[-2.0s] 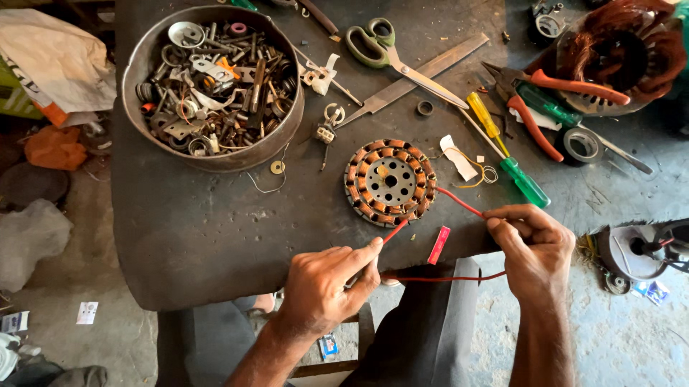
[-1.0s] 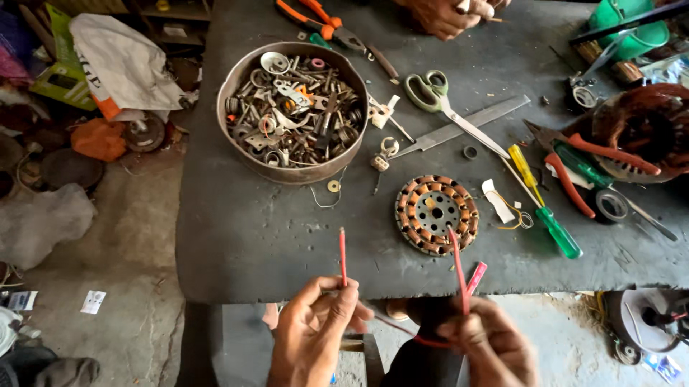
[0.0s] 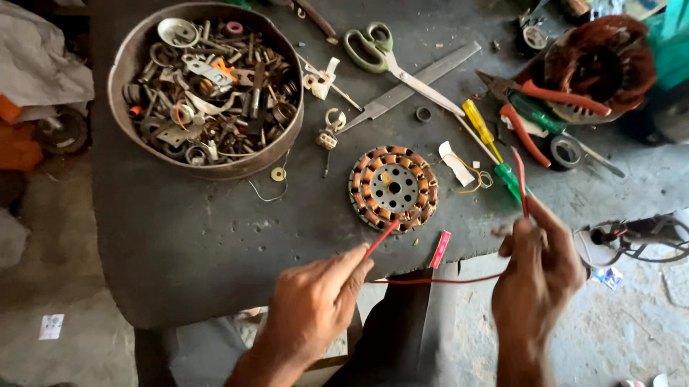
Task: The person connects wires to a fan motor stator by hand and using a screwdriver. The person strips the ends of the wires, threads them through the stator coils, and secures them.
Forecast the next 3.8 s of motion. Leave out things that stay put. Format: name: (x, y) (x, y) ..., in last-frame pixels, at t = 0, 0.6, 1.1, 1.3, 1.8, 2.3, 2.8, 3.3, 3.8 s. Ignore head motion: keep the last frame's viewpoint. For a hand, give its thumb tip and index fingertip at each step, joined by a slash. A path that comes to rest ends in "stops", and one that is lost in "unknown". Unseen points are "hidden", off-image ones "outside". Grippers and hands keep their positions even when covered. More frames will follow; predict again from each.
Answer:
red wire test leads: (452, 282) (452, 217) (449, 216) (453, 216) (444, 318) (282, 282) outside outside hidden
left hand: (368, 267)/(363, 251) (369, 257)/(362, 249) (369, 252)/(359, 255) (368, 254)/(358, 256) (321, 278)/(326, 279) (248, 304)/(252, 305) outside outside (50, 55)/(16, 49)
right hand: (525, 222)/(533, 199) (481, 221)/(474, 210) (474, 221)/(468, 213) (476, 218)/(470, 211) (478, 278)/(467, 263) (288, 314)/(295, 306) (474, 198)/(469, 192) (508, 161)/(513, 160) (510, 166)/(512, 165)

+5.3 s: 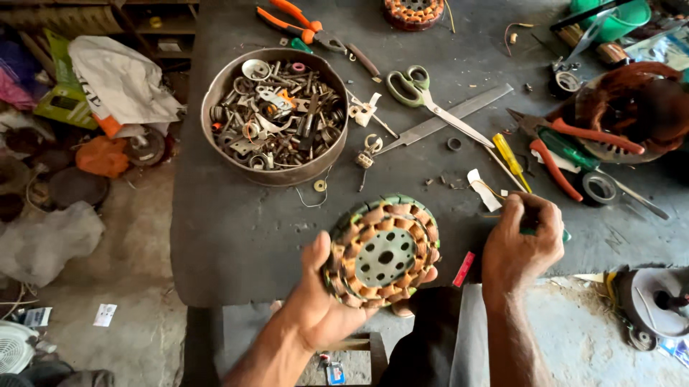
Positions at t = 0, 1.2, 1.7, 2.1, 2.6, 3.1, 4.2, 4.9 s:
round fan stator with copper coils: (382, 254) (383, 222) (383, 224) (381, 227) (384, 226) (384, 225) (394, 235) (390, 236)
left hand: (315, 228)/(405, 221) (339, 194)/(405, 202) (340, 196)/(408, 207) (339, 197)/(405, 209) (341, 196)/(406, 207) (339, 195)/(406, 207) (342, 241)/(391, 203) (338, 237)/(390, 204)
right hand: (517, 198)/(517, 200) (444, 258)/(451, 249) (476, 218)/(479, 214) (462, 200)/(459, 187) (467, 201)/(462, 193) (469, 202)/(465, 196) (371, 258)/(379, 234) (391, 254)/(398, 249)

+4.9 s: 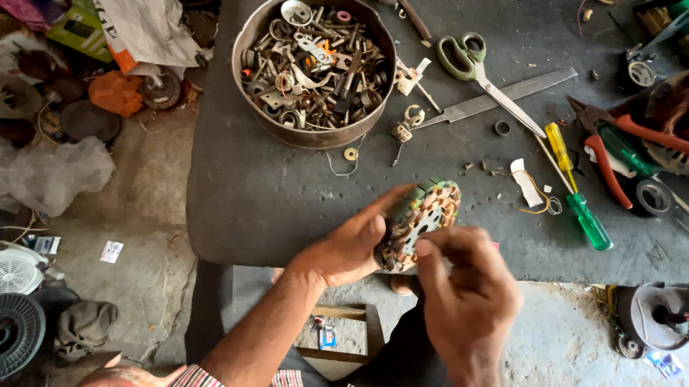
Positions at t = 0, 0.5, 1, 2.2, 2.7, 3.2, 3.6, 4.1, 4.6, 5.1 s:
round fan stator with copper coils: (420, 224) (408, 209) (409, 202) (408, 203) (411, 204) (465, 211) (454, 218) (449, 180) stops
left hand: (367, 218)/(421, 187) (358, 168)/(433, 189) (358, 160)/(437, 186) (358, 160)/(433, 183) (358, 161)/(436, 185) (486, 253)/(445, 162) (457, 272)/(474, 167) (475, 173)/(470, 157) (475, 168)/(473, 154) (439, 202)/(433, 192)
right hand: (421, 243)/(429, 239) (542, 187)/(549, 182) (542, 198)/(536, 188) (538, 198)/(533, 195) (543, 199)/(546, 181) (567, 199)/(577, 192) (569, 199)/(577, 193) (571, 199)/(575, 193) (555, 195)/(563, 190) (520, 194)/(531, 190)

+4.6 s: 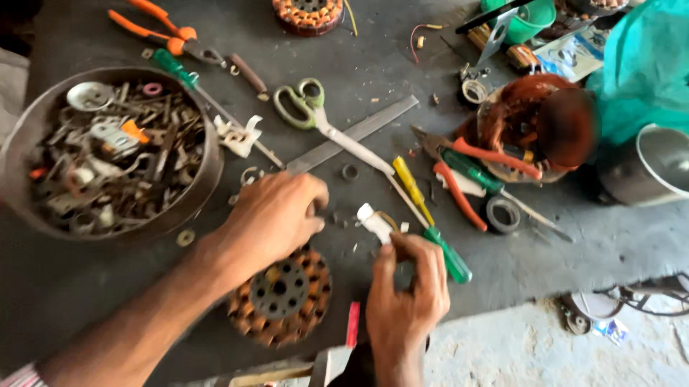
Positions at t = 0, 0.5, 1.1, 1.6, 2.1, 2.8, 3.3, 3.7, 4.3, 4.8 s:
red wire test leads: hidden outside outside outside outside outside outside outside outside (232, 95)
left hand: (319, 226)/(316, 209) (306, 259)/(299, 250) (238, 298)/(243, 281) outside outside outside outside/(240, 372) (197, 360)/(205, 339) (120, 66)/(98, 14) (161, 82)/(158, 71)
right hand: (390, 247)/(395, 241) (391, 230)/(400, 224) (280, 311)/(284, 281) outside outside outside (285, 386)/outside (376, 247)/(379, 248) (393, 223)/(401, 219) (393, 222)/(399, 218)

